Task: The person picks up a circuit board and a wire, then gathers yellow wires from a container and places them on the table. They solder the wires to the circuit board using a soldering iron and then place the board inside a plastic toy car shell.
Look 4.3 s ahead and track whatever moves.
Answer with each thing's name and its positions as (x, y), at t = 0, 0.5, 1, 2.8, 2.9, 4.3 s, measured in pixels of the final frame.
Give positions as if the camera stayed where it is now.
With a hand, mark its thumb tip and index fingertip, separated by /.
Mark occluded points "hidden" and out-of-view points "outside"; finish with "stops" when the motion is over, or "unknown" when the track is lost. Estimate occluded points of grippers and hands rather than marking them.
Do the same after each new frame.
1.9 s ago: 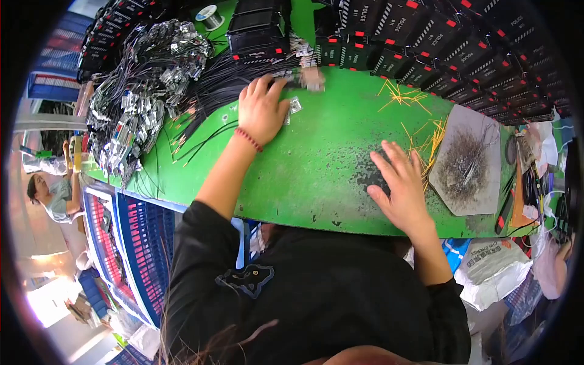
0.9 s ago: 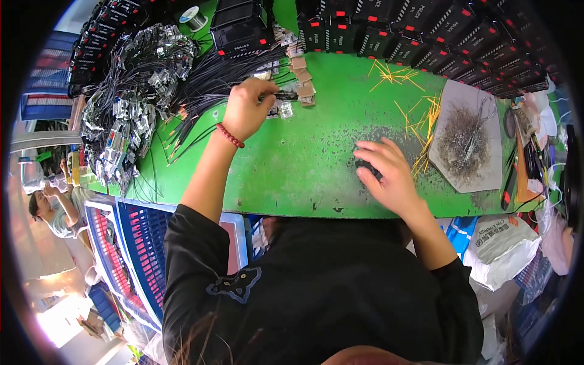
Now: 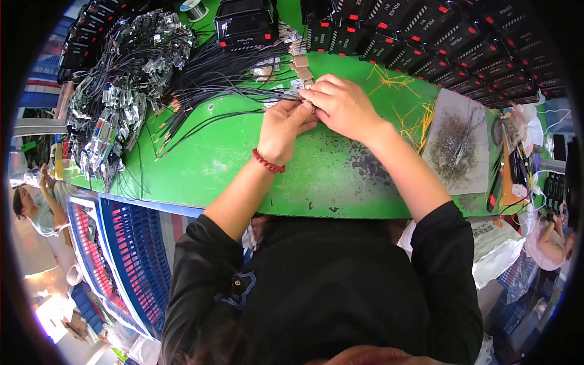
small circuit board with black wire: hidden (322, 67) (344, 173) (300, 169) (300, 169) hidden
left hand: (305, 101)/(308, 102) (307, 99)/(312, 98) (286, 155)/(293, 153) (290, 185)/(282, 167) (290, 185)/(281, 168) (424, 153)/(414, 125)
right hand: (315, 107)/(304, 92) (330, 68)/(327, 66) (360, 172)/(358, 168) (505, 103)/(505, 101) (505, 103)/(505, 100) (447, 183)/(447, 177)

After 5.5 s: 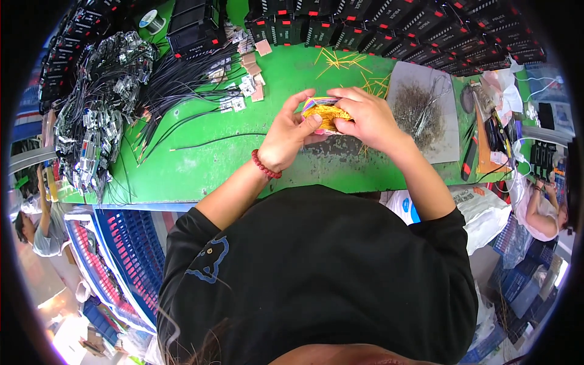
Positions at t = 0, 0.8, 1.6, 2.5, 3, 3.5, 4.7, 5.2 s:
small container of yellow wires: (324, 116) (322, 110) (326, 118) (321, 115) (320, 114) (347, 108) (491, 65) hidden
bunch of yellow wires: (330, 115) (335, 72) stops
left hand: (318, 115)/(312, 94) (312, 109)/(306, 91) (318, 119)/(313, 97) (314, 118)/(308, 94) (312, 113)/(306, 93) (332, 109)/(332, 86) (261, 98)/(268, 97) (290, 111)/(294, 107)
right hand: (338, 123)/(342, 112) (346, 73)/(345, 55) (335, 103)/(341, 101) (335, 109)/(336, 99) (352, 69)/(348, 69) (374, 117)/(374, 93) (479, 73)/(481, 73) (480, 122)/(480, 113)

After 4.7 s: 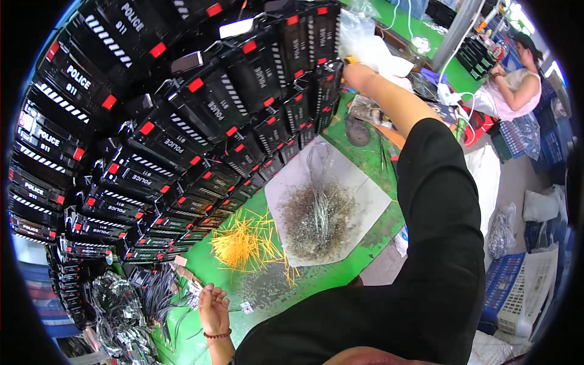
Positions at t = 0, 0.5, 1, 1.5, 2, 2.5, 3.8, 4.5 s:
small circuit board with black wire: (246, 308) (246, 308) (246, 308) (246, 303) (259, 304) stops
left hand: (206, 292)/(210, 287) (225, 294)/(227, 287) (244, 322)/(236, 313) (263, 320)/(251, 303) (278, 322)/(265, 305) (280, 321)/(266, 304) (272, 318)/(260, 296) (232, 254)/(229, 251)
right hand: (348, 83)/(351, 81) (369, 157)/(363, 148) (288, 275)/(284, 272) (290, 266)/(280, 265) (290, 269)/(285, 264) (279, 273)/(268, 266) (289, 286)/(282, 281) (405, 108)/(407, 113)

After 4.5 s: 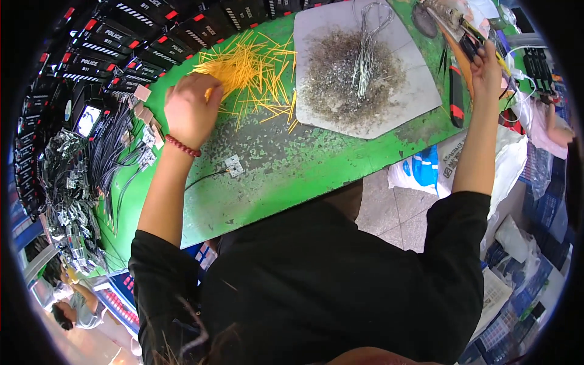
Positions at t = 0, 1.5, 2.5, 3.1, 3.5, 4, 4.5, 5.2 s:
yellow and black soldering iron: (484, 51) (441, 132) (392, 122) (365, 136) (365, 136) (309, 168) (305, 172) (354, 159)
short yellow wire: hidden hidden hidden hidden (213, 142) (229, 175) stops
left hand: (218, 89)/(215, 84) (216, 110)/(214, 104) (237, 117)/(231, 113) (241, 111)/(234, 111) (215, 146)/(210, 142) (228, 175)/(225, 176) stops
right hand: (486, 40)/(485, 46) (427, 117)/(426, 113) (397, 124)/(383, 104) (357, 132)/(354, 111) (360, 134)/(353, 114) (292, 167)/(292, 155) (288, 170)/(289, 161) (341, 159)/(340, 146)

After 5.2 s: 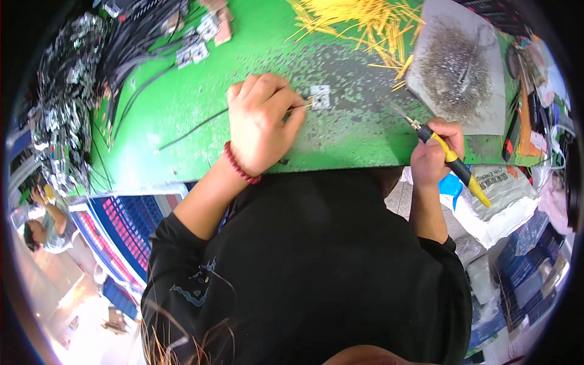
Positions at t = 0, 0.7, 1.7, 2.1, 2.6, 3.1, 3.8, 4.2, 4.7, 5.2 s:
yellow and black soldering iron: (441, 148) (446, 149) (409, 136) (407, 137) (375, 128) (389, 108) (404, 117) (534, 185) (449, 84) (359, 107)
short yellow wire: hidden hidden (309, 109) (309, 110) (303, 114) (296, 118) stops
chrome toy car part with black wires: hidden hidden hidden hidden hidden hidden (36, 171) (198, 2) (331, 6) (282, 37)
left hand: (298, 108)/(296, 107) (355, 40)/(351, 35) (302, 110)/(300, 111) (302, 111)/(300, 112) (302, 114)/(297, 113) (81, 127)/(74, 128) (30, 178)/(26, 148) (180, 36)/outside (308, 27)/(308, 5) (293, 24)/(305, 5)
right hand: (428, 142)/(431, 129) (438, 139)/(439, 128) (394, 125)/(392, 117) (394, 128)/(392, 118) (350, 108)/(349, 83) (364, 91)/(365, 63) (378, 92)/(380, 66) (512, 145)/(526, 121) (397, 46)/(427, 11) (316, 89)/(308, 68)

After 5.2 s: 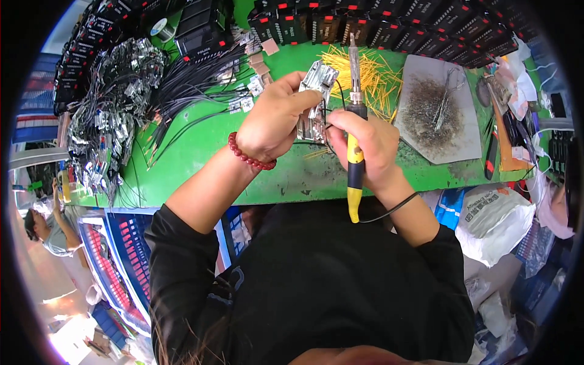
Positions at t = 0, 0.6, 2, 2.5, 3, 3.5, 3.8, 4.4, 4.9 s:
yellow and black soldering iron: (356, 137) (359, 150) (376, 159) (377, 163) (403, 164) (474, 181) (470, 173) (421, 169) (401, 170)
chrome toy car part with black wires: (316, 100) (218, 137) (213, 138) stops
left hand: (320, 93)/(326, 81) (216, 133)/(210, 120) (331, 154)/(331, 150) (333, 159)/(333, 154) (334, 152)/(334, 149) (324, 150)/(326, 147) (322, 150)/(325, 146) (330, 148)/(330, 145) (331, 146)/(329, 144)
right hand: (332, 131)/(331, 115) (344, 144)/(339, 132) (347, 153)/(360, 130) (349, 155)/(362, 135) (387, 153)/(390, 132) (467, 166)/(468, 162) (463, 158)/(463, 155) (413, 163)/(412, 157) (384, 160)/(389, 155)

